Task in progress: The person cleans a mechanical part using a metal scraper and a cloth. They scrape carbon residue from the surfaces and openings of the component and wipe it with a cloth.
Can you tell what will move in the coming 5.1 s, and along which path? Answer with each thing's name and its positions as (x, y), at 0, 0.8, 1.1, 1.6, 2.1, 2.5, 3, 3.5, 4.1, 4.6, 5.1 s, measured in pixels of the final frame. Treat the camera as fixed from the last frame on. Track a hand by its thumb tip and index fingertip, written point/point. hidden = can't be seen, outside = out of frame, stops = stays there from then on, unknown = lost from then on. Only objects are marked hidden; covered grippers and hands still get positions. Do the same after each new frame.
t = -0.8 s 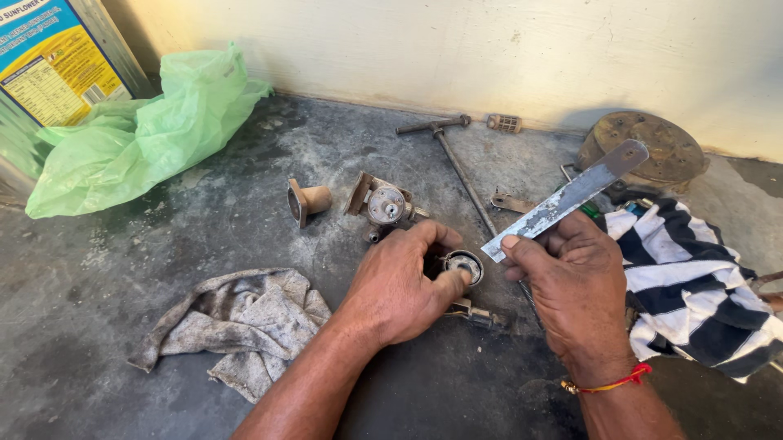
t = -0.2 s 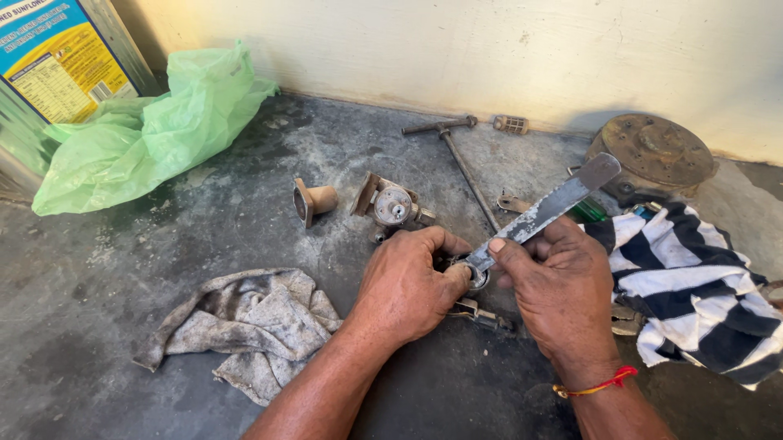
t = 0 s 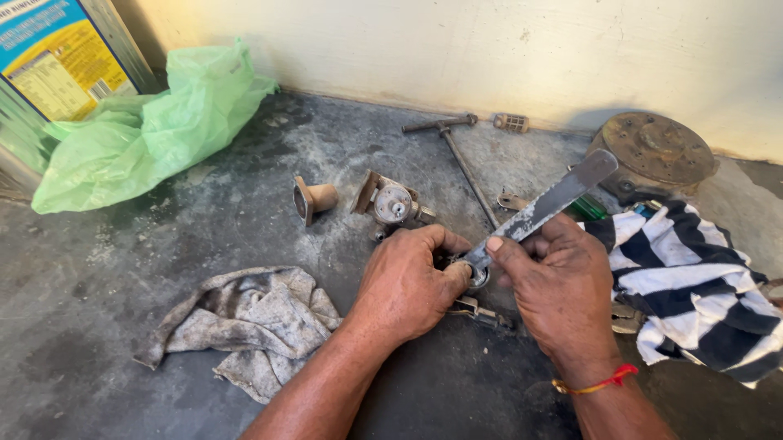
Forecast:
flat metal scraper blade: (542, 210) (543, 209) (546, 206) (548, 208) (549, 209) (548, 218) (545, 210) (549, 210) (544, 214) (521, 228) (532, 221)
left hand: (467, 270)/(462, 257) (466, 270)/(461, 251) (465, 271)/(459, 253) (464, 271)/(459, 254) (461, 274)/(456, 259) (466, 271)/(460, 253) (464, 268)/(458, 251) (465, 271)/(461, 254) (454, 273)/(456, 256) (483, 293)/(462, 255) (486, 310)/(457, 260)
right hand: (494, 238)/(504, 234) (493, 245)/(502, 236) (494, 245)/(506, 232) (495, 248)/(504, 243) (496, 250)/(507, 242) (496, 252)/(504, 247) (496, 248)/(505, 247) (497, 247)/(508, 243) (500, 245)/(498, 236) (483, 257)/(482, 247) (493, 247)/(504, 253)

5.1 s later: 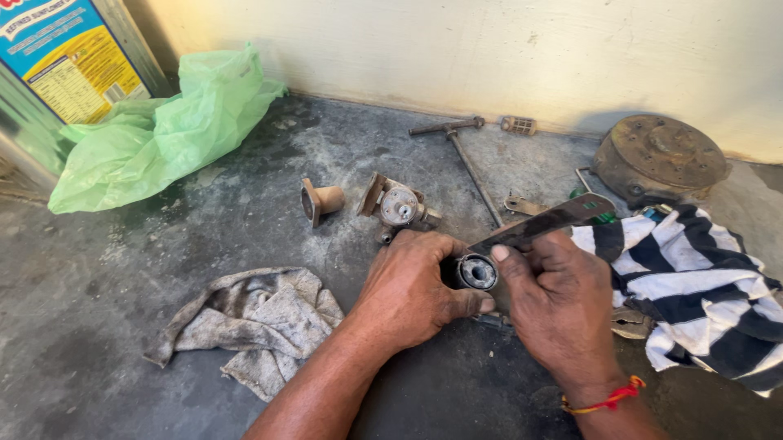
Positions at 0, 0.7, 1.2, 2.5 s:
flat metal scraper blade: (538, 225) (528, 235) (511, 226) (531, 236)
right hand: (499, 251)/(510, 256) (481, 264)/(481, 250) (476, 253)/(481, 251) (489, 270)/(483, 263)

